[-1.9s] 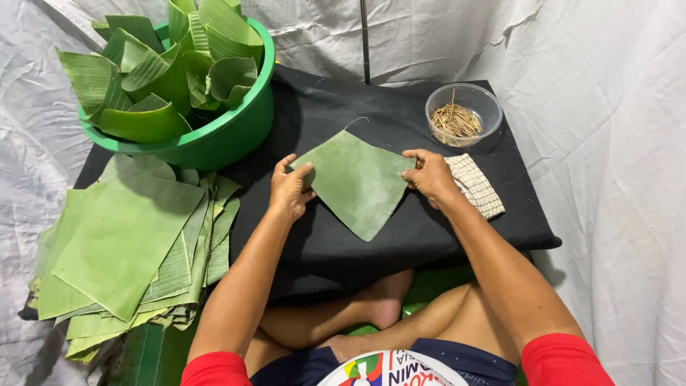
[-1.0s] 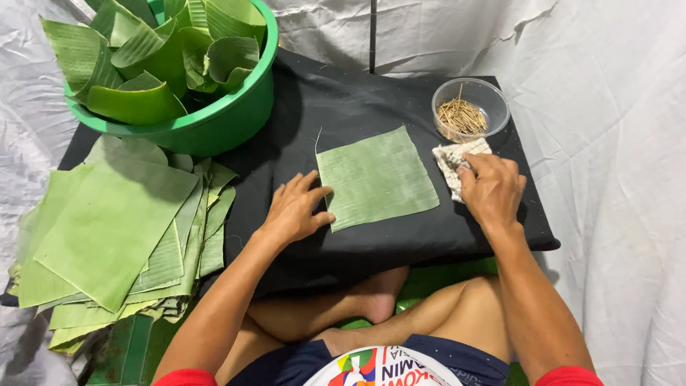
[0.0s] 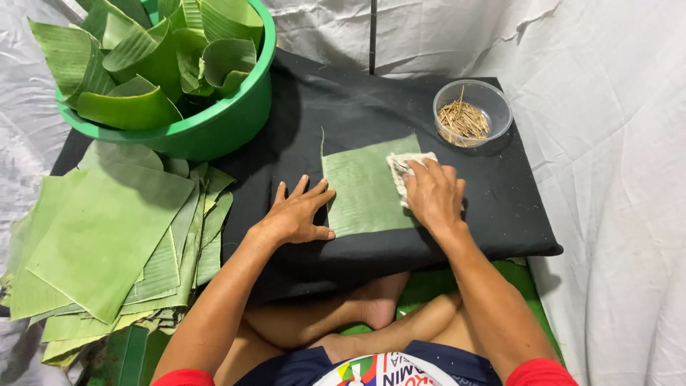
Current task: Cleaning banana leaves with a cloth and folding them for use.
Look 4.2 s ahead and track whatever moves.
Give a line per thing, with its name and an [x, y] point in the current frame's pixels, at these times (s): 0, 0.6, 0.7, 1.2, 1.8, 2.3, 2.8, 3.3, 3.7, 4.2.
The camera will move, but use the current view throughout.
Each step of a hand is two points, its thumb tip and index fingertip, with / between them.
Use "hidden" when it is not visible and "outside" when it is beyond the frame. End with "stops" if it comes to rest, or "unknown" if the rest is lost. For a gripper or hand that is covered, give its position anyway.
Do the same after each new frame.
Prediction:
square banana leaf piece: [372, 187] [371, 190] [373, 190] [371, 189] [372, 194] [364, 194] [363, 194] [362, 193] [364, 194] [357, 201]
white checkered cloth: [412, 175] [402, 164] [411, 163] [394, 168] [466, 187] stops
left hand: [335, 238]/[330, 191] [341, 234]/[335, 188] [341, 233]/[335, 188] [340, 233]/[333, 188] [329, 239]/[325, 192] [353, 227]/[345, 185] [354, 228]/[348, 181] [361, 214]/[348, 168] [360, 205]/[351, 163] [348, 184]/[342, 158]
right hand: [408, 178]/[411, 164] [394, 174]/[398, 157] [400, 173]/[405, 155] [388, 176]/[386, 161] [415, 166]/[421, 148] [394, 157]/[398, 149] [391, 149]/[390, 144] [392, 186]/[411, 146] [397, 182]/[398, 156] [404, 187]/[380, 182]

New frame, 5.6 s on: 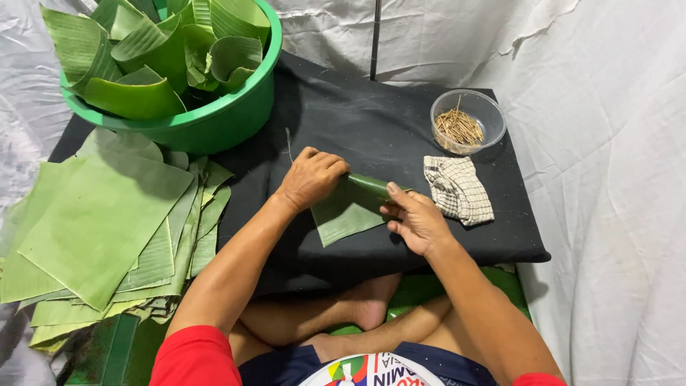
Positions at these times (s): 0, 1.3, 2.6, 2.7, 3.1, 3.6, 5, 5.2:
square banana leaf piece: [355, 202] [371, 209] [377, 209] [378, 209] [381, 212] [380, 211] [376, 190] [381, 198]
left hand: [341, 169]/[341, 172] [329, 196]/[340, 177] [332, 187]/[335, 177] [337, 181]/[340, 178] [340, 183]/[339, 185] [336, 183]/[338, 176] [326, 170]/[328, 162] [332, 175]/[334, 167]
right hand: [391, 186]/[391, 197] [395, 197]/[398, 187] [393, 200]/[391, 194] [391, 198]/[391, 191] [398, 203]/[399, 192] [395, 211]/[398, 198] [389, 203]/[402, 186] [394, 206]/[399, 201]

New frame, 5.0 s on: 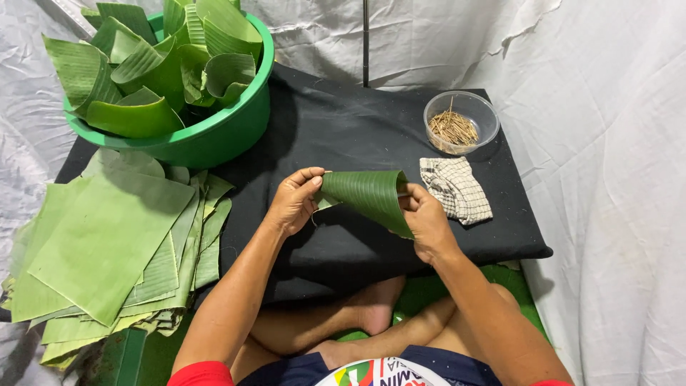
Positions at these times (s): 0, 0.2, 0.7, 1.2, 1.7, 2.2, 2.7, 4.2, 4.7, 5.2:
square banana leaf piece: [369, 195] [375, 202] [384, 207] [398, 203] [401, 204] [406, 209] [409, 201] [382, 187] [378, 166] [356, 155]
left hand: [320, 178]/[321, 170] [326, 183]/[328, 174] [330, 190]/[330, 183] [325, 234]/[346, 190] [337, 225]/[355, 213] [349, 243]/[360, 213] [351, 208]/[348, 203] [349, 230]/[367, 213] [372, 215]/[354, 171] [369, 211]/[376, 198]
right hand: [382, 207]/[395, 189] [388, 210]/[393, 205] [393, 192]/[423, 158] [416, 198]/[414, 186] [414, 198]/[407, 187] [427, 191]/[413, 184] [427, 185]/[406, 182] [418, 197]/[415, 172] [349, 206]/[365, 182] [347, 203]/[362, 167]

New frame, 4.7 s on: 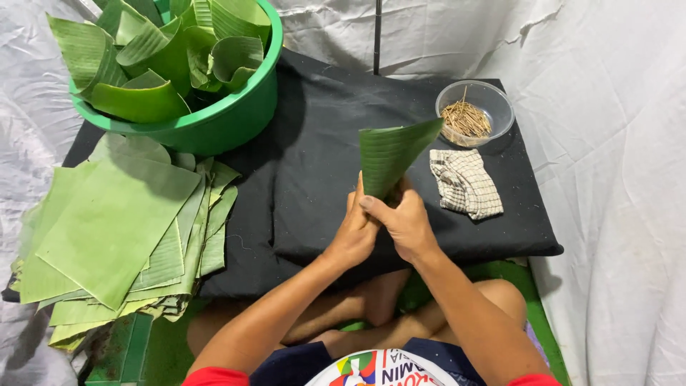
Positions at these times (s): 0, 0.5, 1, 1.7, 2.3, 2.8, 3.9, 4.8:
square banana leaf piece: [388, 159] [365, 146] [367, 154] [350, 178] [347, 178] [346, 186] [358, 197] [344, 200]
left hand: [380, 209]/[363, 163] [377, 205]/[385, 191] [348, 174]/[310, 126] [343, 174]/[336, 171] [337, 171]/[333, 171] [329, 181]/[330, 161] [349, 197]/[357, 159] [348, 190]/[356, 176]
right hand: [357, 200]/[373, 175] [354, 197]/[371, 160] [367, 196]/[373, 167] [387, 190]/[387, 173] [373, 220]/[377, 180] [377, 224]/[378, 183] [385, 236]/[381, 194] [376, 237]/[373, 193]

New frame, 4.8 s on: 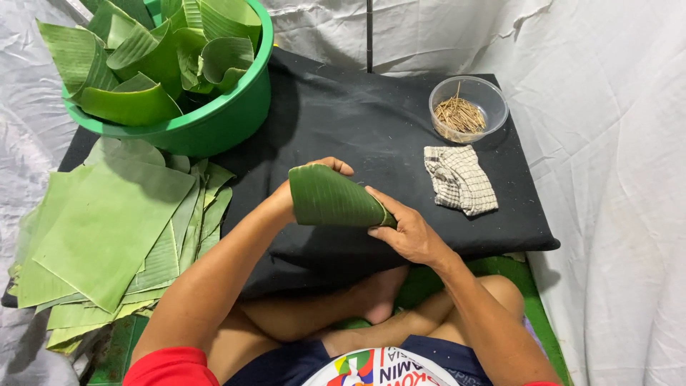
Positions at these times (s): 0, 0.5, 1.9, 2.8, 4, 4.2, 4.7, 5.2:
square banana leaf piece: [337, 199] [371, 148] [355, 141] [365, 135] [378, 129] [379, 129] [371, 126] [346, 140]
thin wooden toothpick: hidden hidden hidden hidden [455, 109] [451, 103] [451, 90] [382, 176]
left hand: [340, 189]/[349, 175] [326, 167]/[303, 142] [379, 183]/[360, 161] [383, 185]/[368, 165] [402, 169]/[385, 154] [404, 170]/[387, 154] [395, 166]/[381, 152] [365, 192]/[357, 172]
right hand: [369, 236]/[365, 191] [379, 205]/[382, 182] [366, 205]/[380, 174] [425, 174]/[426, 162] [458, 123]/[460, 117] [461, 118]/[458, 114] [458, 109]/[457, 97] [385, 179]/[386, 173]

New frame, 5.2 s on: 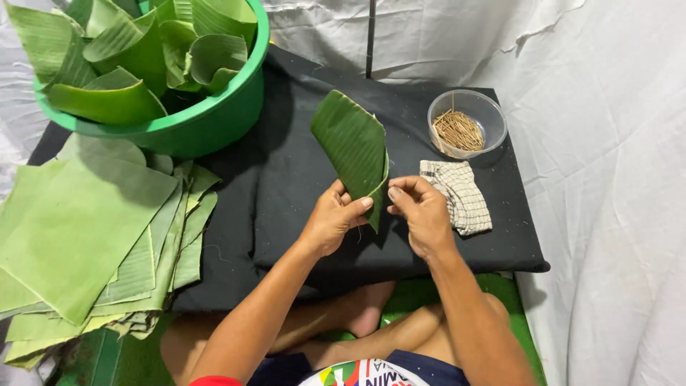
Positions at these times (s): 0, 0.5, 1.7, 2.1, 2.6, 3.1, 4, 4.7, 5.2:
square banana leaf piece: [354, 148] [359, 155] [355, 147] [353, 152] [366, 157] [361, 154] [364, 161] [359, 153] [364, 178]
thin wooden toothpick: [388, 188] [375, 202] [378, 208] [377, 210] [376, 209] [377, 213] [377, 221] [369, 215] hidden
left hand: [370, 203]/[362, 181] [364, 207]/[362, 183] [367, 208]/[353, 173] [361, 209]/[350, 177] [366, 212]/[355, 172] [360, 212]/[356, 179] [365, 222]/[366, 187] [351, 216]/[346, 175] [352, 208]/[344, 169]
right hand: [391, 191]/[393, 185] [377, 203]/[379, 198] [385, 214]/[380, 208] [385, 215]/[381, 209] [383, 216]/[381, 213] [388, 219]/[381, 212] [385, 223]/[398, 218] [378, 214]/[381, 200] [364, 214]/[375, 195]

